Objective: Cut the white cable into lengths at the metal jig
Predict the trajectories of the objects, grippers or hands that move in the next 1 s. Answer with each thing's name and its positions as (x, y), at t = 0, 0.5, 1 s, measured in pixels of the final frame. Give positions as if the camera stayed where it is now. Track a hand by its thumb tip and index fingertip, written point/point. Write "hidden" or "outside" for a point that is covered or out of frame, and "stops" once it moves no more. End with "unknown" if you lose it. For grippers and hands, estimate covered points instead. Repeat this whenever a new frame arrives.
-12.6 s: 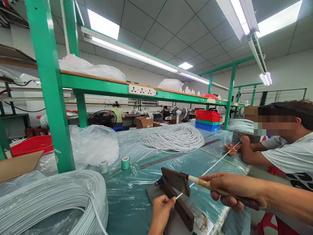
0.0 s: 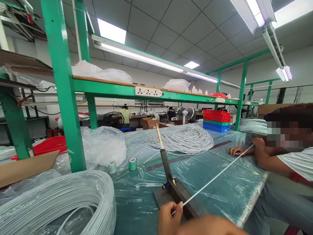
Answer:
cutter lever with wooden handle: (163, 153) (163, 152) (173, 153)
white cable: (202, 181) (200, 190) (206, 185)
right hand: (163, 207)/(159, 214) (160, 128)/(159, 136) (180, 124)/(175, 136)

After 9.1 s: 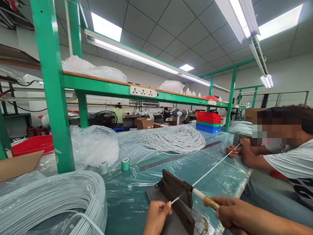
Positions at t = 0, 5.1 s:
cutter lever with wooden handle: (194, 191) (157, 153)
left hand: (173, 199)/(171, 216) (174, 207)/(170, 216)

